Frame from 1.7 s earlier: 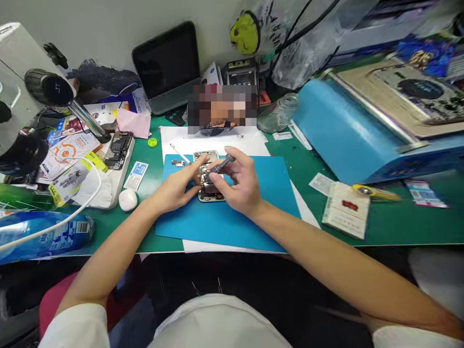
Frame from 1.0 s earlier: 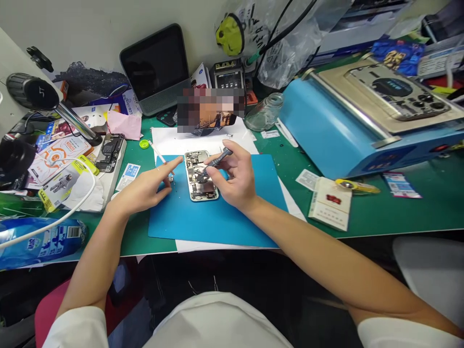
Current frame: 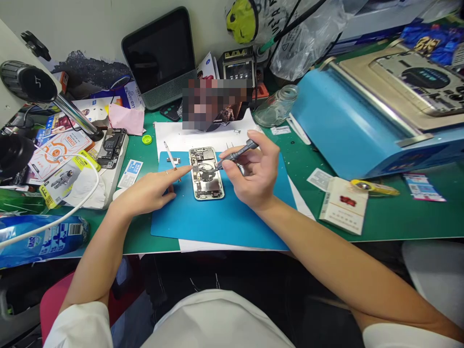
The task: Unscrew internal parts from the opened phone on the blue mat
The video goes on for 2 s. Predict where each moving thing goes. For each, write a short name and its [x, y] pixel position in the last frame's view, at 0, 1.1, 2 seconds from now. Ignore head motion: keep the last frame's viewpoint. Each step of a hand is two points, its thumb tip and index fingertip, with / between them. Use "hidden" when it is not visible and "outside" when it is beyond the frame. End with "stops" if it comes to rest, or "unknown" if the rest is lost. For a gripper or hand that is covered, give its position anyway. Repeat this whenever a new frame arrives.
lit white cigarette: [170, 155] [168, 154] [121, 255]
left hand: [171, 193]/[192, 167] [172, 190]/[191, 165] [150, 278]/[163, 253]
right hand: [223, 166]/[244, 135] [222, 166]/[241, 135] [219, 173]/[236, 143]

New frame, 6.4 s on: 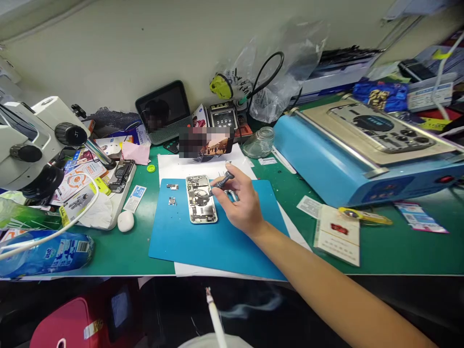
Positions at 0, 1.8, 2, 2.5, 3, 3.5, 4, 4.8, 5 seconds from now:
lit white cigarette: hidden hidden hidden hidden [149, 176] [165, 167] [163, 170] stops
right hand: [214, 190]/[224, 165] [214, 189]/[223, 169] [213, 189]/[224, 167] [213, 190]/[223, 168] [215, 186]/[227, 165] [217, 182]/[226, 170] [216, 184]/[226, 170] [217, 183]/[217, 180] [219, 184]/[215, 179]

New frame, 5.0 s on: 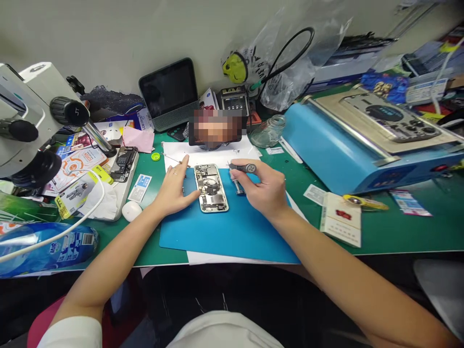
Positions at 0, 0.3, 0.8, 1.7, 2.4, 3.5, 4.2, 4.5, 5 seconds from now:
dark grey precision screwdriver: [242, 168] [236, 180] [233, 182] [228, 186] stops
silver precision screwdriver: hidden hidden hidden hidden [242, 175] [242, 175] [242, 175] [242, 176] [266, 185]
left hand: [201, 192]/[190, 155] [199, 193]/[193, 154] [199, 192]/[192, 155] [198, 191]/[189, 155] [199, 191]/[190, 155] [191, 186]/[186, 154] [190, 183]/[183, 153] [188, 183]/[184, 152] [187, 178]/[183, 153]
right hand: [235, 171]/[230, 166] [244, 178]/[226, 176] [233, 186]/[222, 182] [227, 193]/[218, 189] [236, 186]/[227, 186] [243, 181]/[240, 186] [250, 183]/[240, 187] [245, 192]/[237, 189] [270, 181]/[261, 179]

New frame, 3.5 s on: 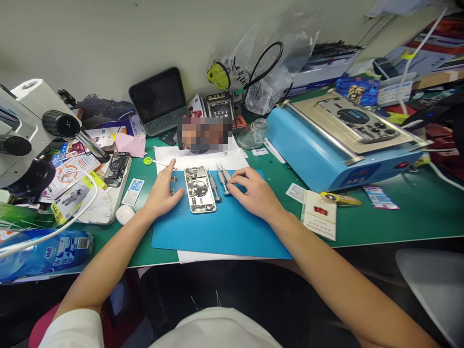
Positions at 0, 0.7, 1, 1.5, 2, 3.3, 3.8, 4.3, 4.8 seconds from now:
silver precision screwdriver: [228, 177] [228, 177] [226, 179] [244, 188] [245, 189] [210, 174] [214, 176] stops
left hand: [181, 189]/[176, 159] [181, 186]/[173, 158] [179, 186]/[174, 157] [177, 182]/[173, 158] [177, 183]/[174, 158] [183, 192]/[179, 159] [191, 194]/[186, 162] [190, 194]/[187, 163] [189, 194]/[189, 164]
right hand: [230, 183]/[227, 188] [236, 185]/[227, 188] [232, 194]/[224, 190] [250, 184]/[243, 181] [241, 190]/[242, 168] [206, 176]/[213, 161] [208, 179]/[216, 167] [207, 181]/[216, 169] [205, 182]/[212, 171]

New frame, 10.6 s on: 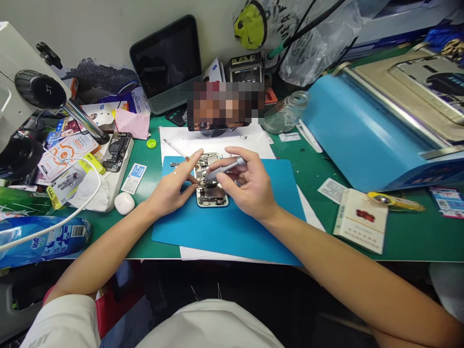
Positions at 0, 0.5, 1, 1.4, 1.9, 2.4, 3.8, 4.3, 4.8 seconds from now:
silver precision screwdriver: [223, 169] [223, 168] [223, 169] [222, 169] [221, 170] [221, 170] [221, 170] [229, 163] [235, 162]
left hand: [197, 185]/[204, 152] [197, 185]/[204, 152] [198, 185]/[204, 152] [197, 184]/[203, 152] [196, 184]/[204, 152] [198, 185]/[204, 152] [198, 185]/[204, 152] [188, 180]/[198, 149] [190, 179]/[188, 144]
right hand: [216, 176]/[223, 153] [215, 175]/[224, 152] [214, 177]/[222, 153] [216, 177]/[221, 149] [214, 177]/[220, 151] [214, 178]/[219, 152] [214, 178]/[220, 152] [220, 171]/[235, 139] [225, 171]/[245, 144]

